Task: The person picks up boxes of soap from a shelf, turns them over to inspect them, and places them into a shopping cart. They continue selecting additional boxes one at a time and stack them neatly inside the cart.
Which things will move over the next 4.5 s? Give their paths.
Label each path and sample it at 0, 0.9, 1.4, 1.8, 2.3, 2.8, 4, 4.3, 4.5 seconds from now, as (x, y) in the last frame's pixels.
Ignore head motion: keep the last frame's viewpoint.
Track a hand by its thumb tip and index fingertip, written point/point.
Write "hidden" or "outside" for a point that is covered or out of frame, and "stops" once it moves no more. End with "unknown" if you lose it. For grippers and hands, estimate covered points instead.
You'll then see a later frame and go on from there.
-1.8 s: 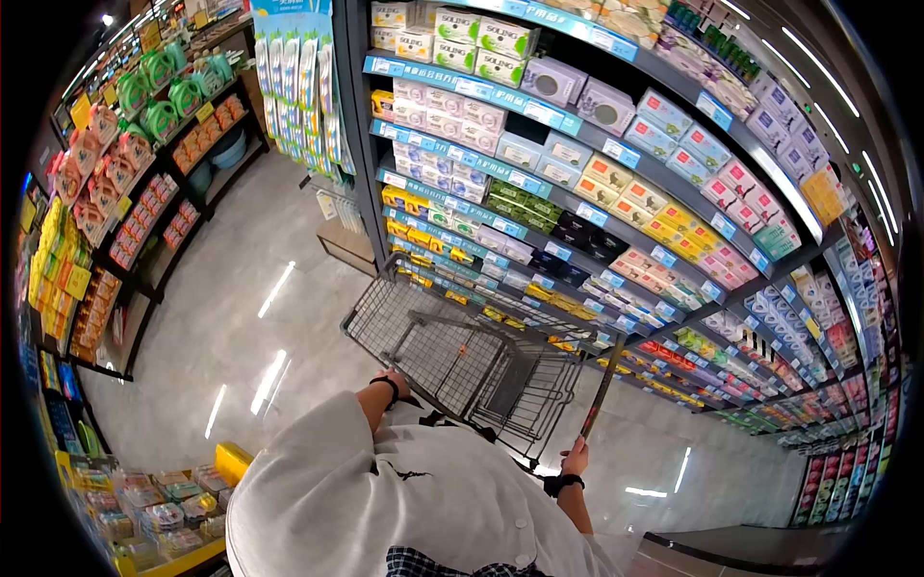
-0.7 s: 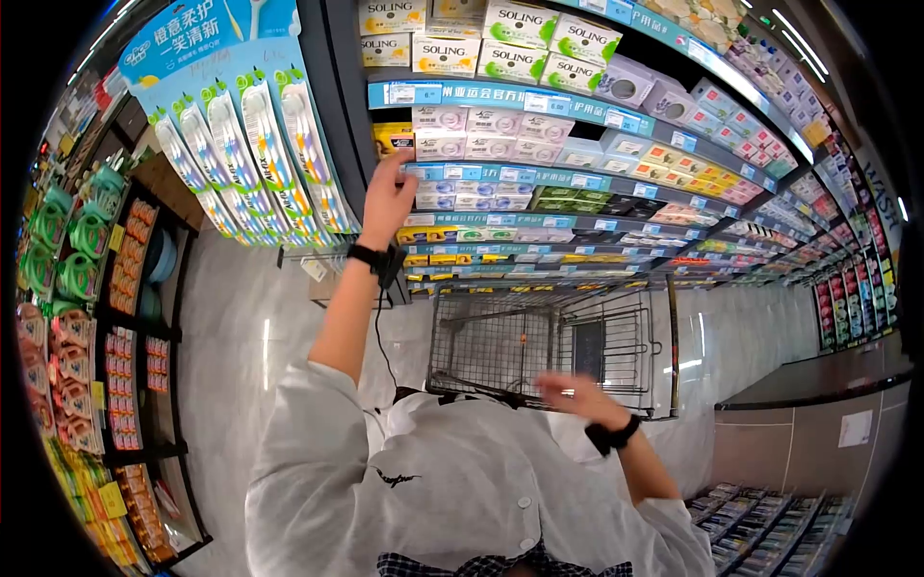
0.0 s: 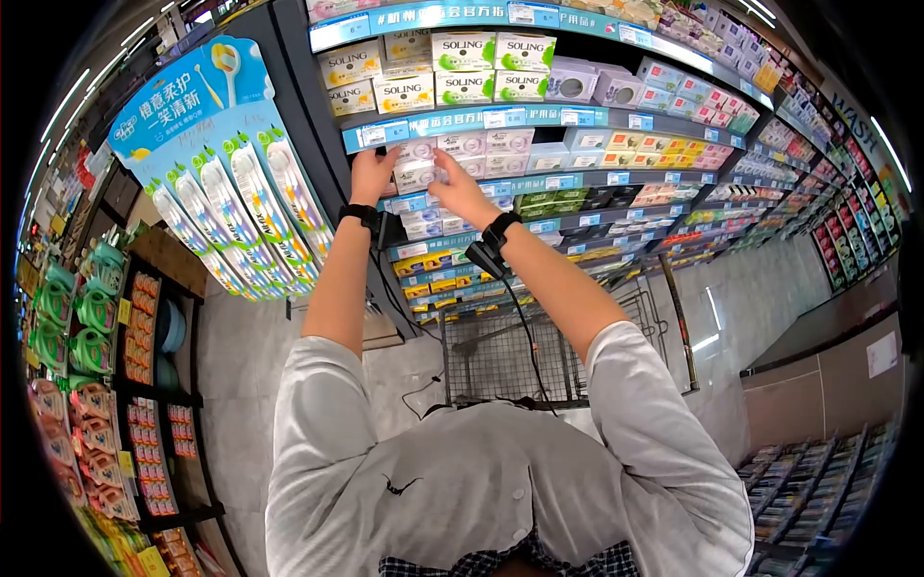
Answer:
pale pink soap box: (414, 151) (538, 359) (580, 374) (572, 391) stops
pale pink soap box: (462, 144) (462, 144) (462, 144) (462, 144) (462, 144) (462, 144) (558, 326) (594, 370) (595, 373)
left hand: (399, 146)/(391, 143) (529, 352)/(522, 333) (587, 362)/(578, 356) (577, 390)/(570, 377) (562, 364)/(557, 361) (448, 207)/(449, 194) (543, 323)/(545, 303) (590, 357)/(584, 358) (602, 362)/(592, 361)
right hand: (429, 181)/(434, 149) (555, 355)/(550, 360) (586, 378)/(587, 379) (578, 389)/(578, 397) (583, 387)/(583, 384) (548, 233)/(536, 228) (571, 308)/(558, 322) (601, 363)/(595, 372) (599, 370)/(602, 372)

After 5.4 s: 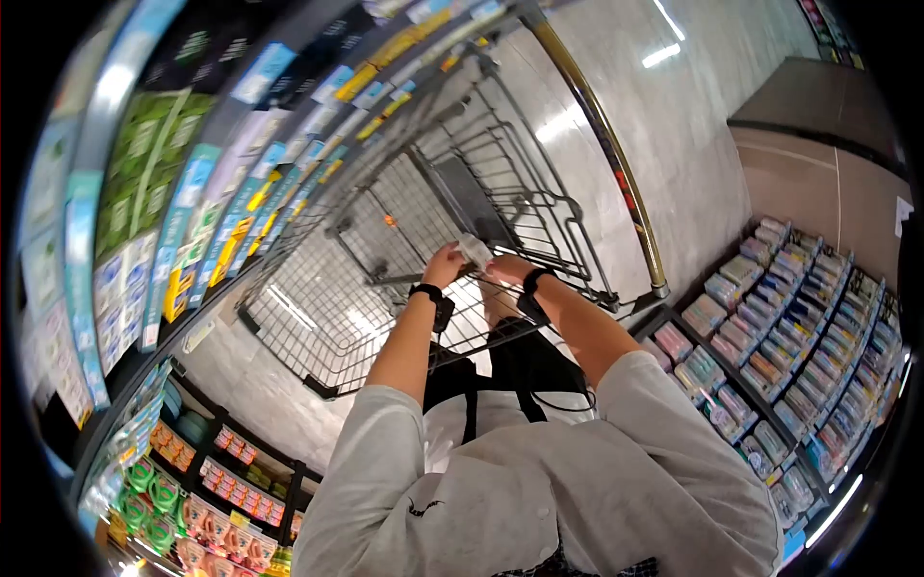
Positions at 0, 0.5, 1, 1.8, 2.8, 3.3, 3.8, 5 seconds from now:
pale pink soap box: (474, 251) hidden hidden hidden (458, 223) stops
pale pink soap box: (73, 390) (73, 390) (72, 400) (304, 394) (465, 247) (477, 259) stops
pale pink soap box: (64, 357) (64, 357) (64, 357) (64, 357) (64, 357) (64, 357) (64, 357) (307, 383)
left hand: (460, 252)/(457, 239) (174, 378)/(171, 366) (75, 431)/(58, 423) (278, 420)/(262, 398) (461, 236)/(460, 226) (359, 284)/(365, 273) (96, 454)/(80, 449) (286, 399)/(278, 390)
right hand: (488, 273)/(493, 274) (348, 324)/(340, 316) (126, 451)/(111, 428) (288, 391)/(294, 364) (467, 243)/(465, 232) (449, 258)/(450, 257) (126, 403)/(112, 384) (364, 334)/(363, 331)

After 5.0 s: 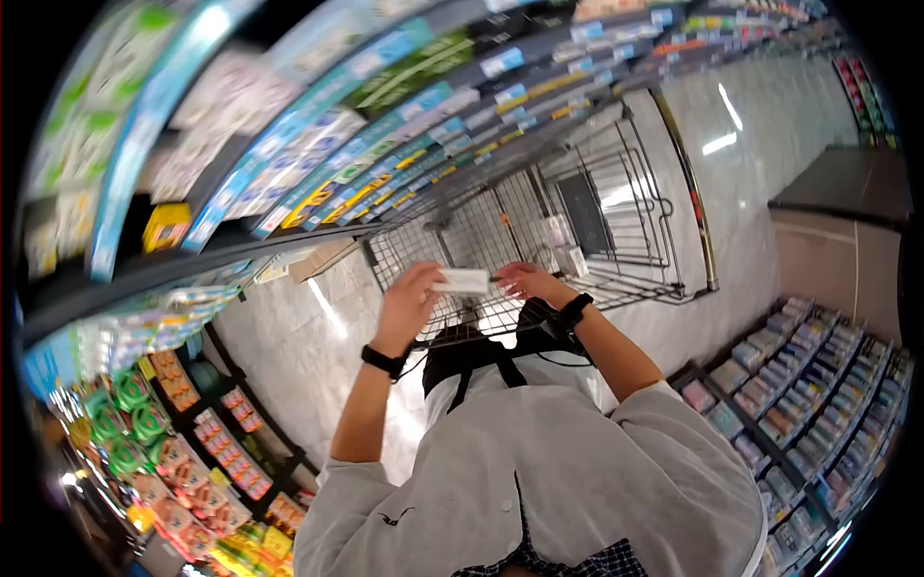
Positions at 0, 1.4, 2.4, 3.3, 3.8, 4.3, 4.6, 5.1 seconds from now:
pale pink soap box: (462, 280) (558, 236) (563, 233) stops
pale pink soap box: (209, 101) (209, 101) (209, 101) (209, 101) (203, 120) (456, 278) (526, 239) (557, 203)
left hand: (438, 288)/(439, 275) (548, 234)/(550, 222) (544, 220)/(542, 218) (177, 221)/(158, 192) (212, 154)/(183, 125) (455, 269)/(445, 252) (528, 228)/(513, 218) (552, 196)/(540, 191)
right hand: (504, 268)/(496, 271) (568, 237)/(580, 226) (575, 240)/(579, 239) (205, 149)/(203, 130) (208, 117)/(214, 71) (463, 284)/(464, 274) (541, 249)/(539, 239) (577, 214)/(572, 209)

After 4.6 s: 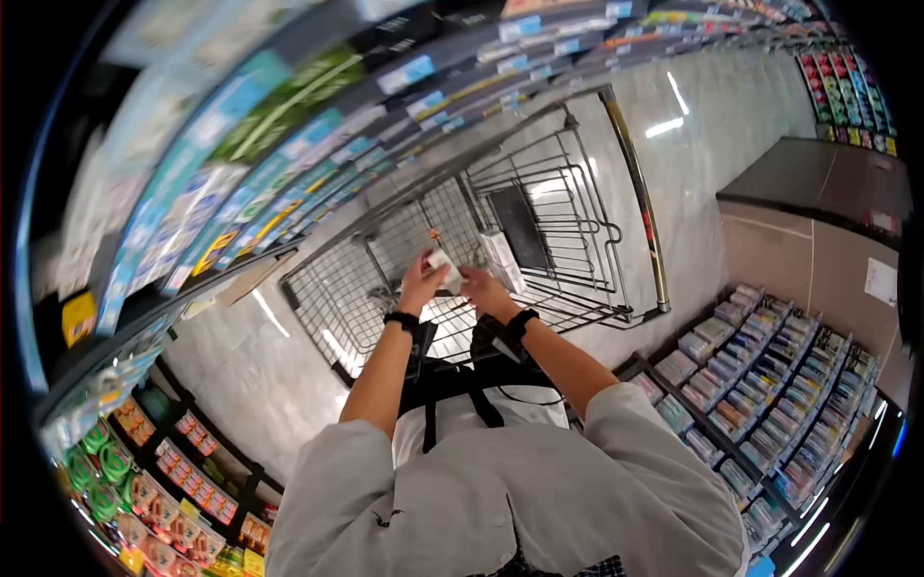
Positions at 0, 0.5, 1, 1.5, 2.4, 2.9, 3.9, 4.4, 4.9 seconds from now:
pale pink soap box: (445, 271) (483, 218) stops
pale pink soap box: (118, 190) (118, 190) (118, 190) (118, 190) (184, 270) (486, 231) (503, 247) stops
light blue soap box: (148, 119) (148, 119) (148, 119) (148, 119) (148, 119) (148, 119) (148, 119) (148, 119) (143, 236)
light blue soap box: (173, 12) (173, 12) (173, 12) (173, 12) (173, 12) (173, 12) (173, 12) (173, 12) (141, 138)
left hand: (446, 260)/(431, 246) (478, 209)/(466, 202) (466, 220)/(453, 205) (204, 280)/(195, 260) (193, 319)/(138, 297) (489, 225)/(469, 214) (384, 201)/(383, 183) (98, 190)/(63, 171) (136, 307)/(93, 305)
right hand: (461, 284)/(460, 270) (504, 233)/(499, 227) (507, 243)/(503, 238) (338, 228)/(328, 223) (207, 285)/(171, 266) (492, 243)/(500, 225) (477, 222)/(471, 216) (193, 191)/(179, 164) (294, 184)/(286, 160)

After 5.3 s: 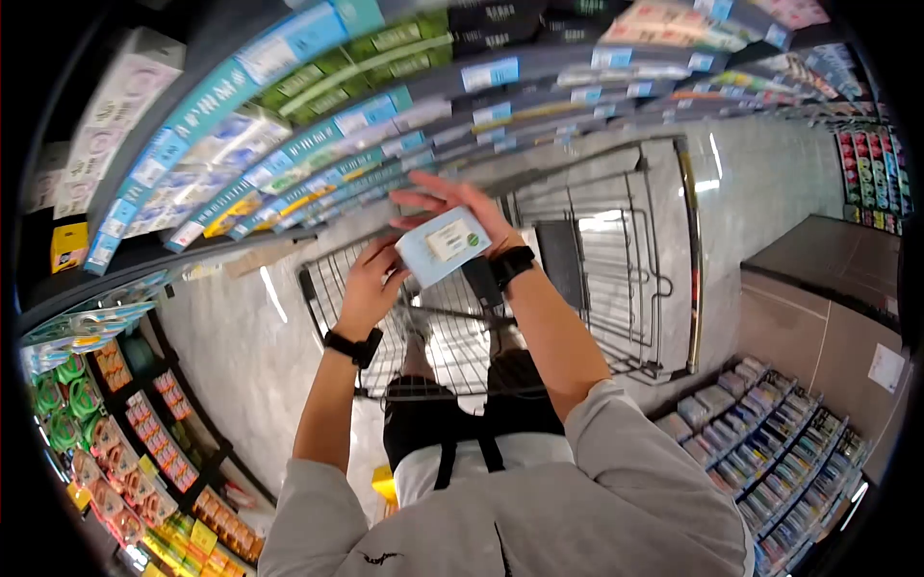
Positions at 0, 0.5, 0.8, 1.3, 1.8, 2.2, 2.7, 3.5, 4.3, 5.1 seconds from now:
light blue soap box: (409, 274) (487, 324) (479, 320) (480, 318) (509, 317) (478, 303) (455, 319) (513, 300) (521, 303) (525, 307)
light blue soap box: (443, 244) (523, 347) (518, 332) (512, 312) (529, 313) (512, 309) (504, 298) (518, 318) (529, 320) (531, 318)
left hand: (402, 269)/(404, 242) (475, 316)/(482, 297) (473, 296)/(474, 280) (484, 314)/(479, 309) (499, 316)/(501, 308) (472, 312)/(462, 298) (443, 322)/(440, 314) (520, 298)/(502, 284) (525, 303)/(507, 278) unknown
right hand: (466, 177)/(410, 172) (522, 293)/(512, 298) (504, 293)/(493, 306) (522, 318)/(537, 307) (531, 320)/(546, 312) (513, 317)/(528, 309) (501, 310)/(511, 315) (521, 309)/(527, 288) (543, 319)/(550, 315) (533, 215)/(513, 187)

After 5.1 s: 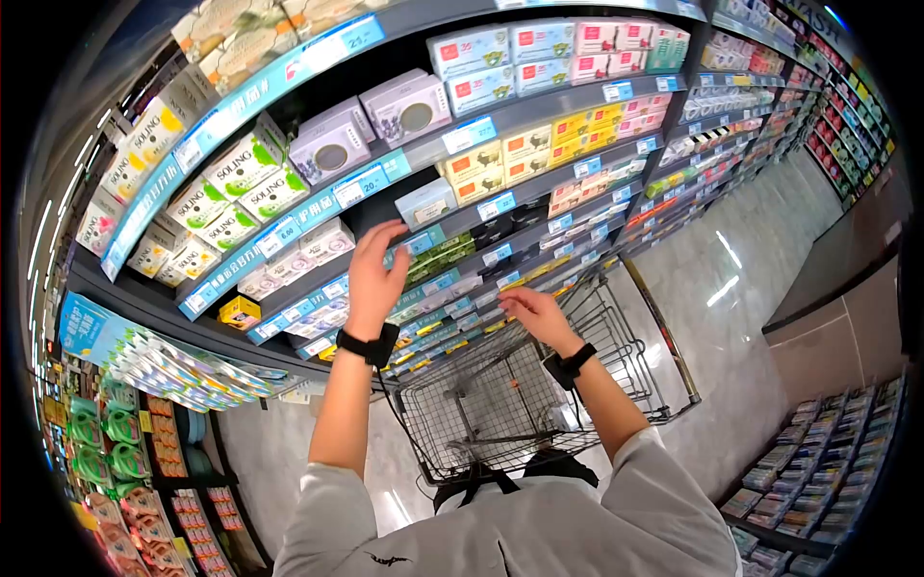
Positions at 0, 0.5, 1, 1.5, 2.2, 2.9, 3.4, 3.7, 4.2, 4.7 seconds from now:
cream soap box with orange label: (472, 163) (472, 163) (475, 163) (524, 289) (536, 389) (550, 385) stops
cream soap box with orange label: (479, 186) (479, 186) (479, 186) (479, 186) (479, 186) (479, 186) (479, 186) (479, 186) (490, 183) (571, 354)
left hand: (403, 246)/(404, 226) (473, 184)/(464, 148) (475, 170)/(466, 146) (511, 298)/(512, 272) (538, 386)/(533, 377) (518, 356)/(518, 347) (443, 253)/(447, 234) (481, 205)/(467, 174) (479, 195)/(486, 169) (561, 350)/(572, 328)
right hand: (512, 301)/(504, 294) (656, 417)/(650, 416) (546, 225)/(528, 219) (558, 281)/(540, 273) (542, 396)/(549, 392) (554, 380)/(551, 384) (520, 254)/(511, 245) (496, 221)/(498, 189) (516, 214)/(511, 197) (577, 347)/(561, 350)

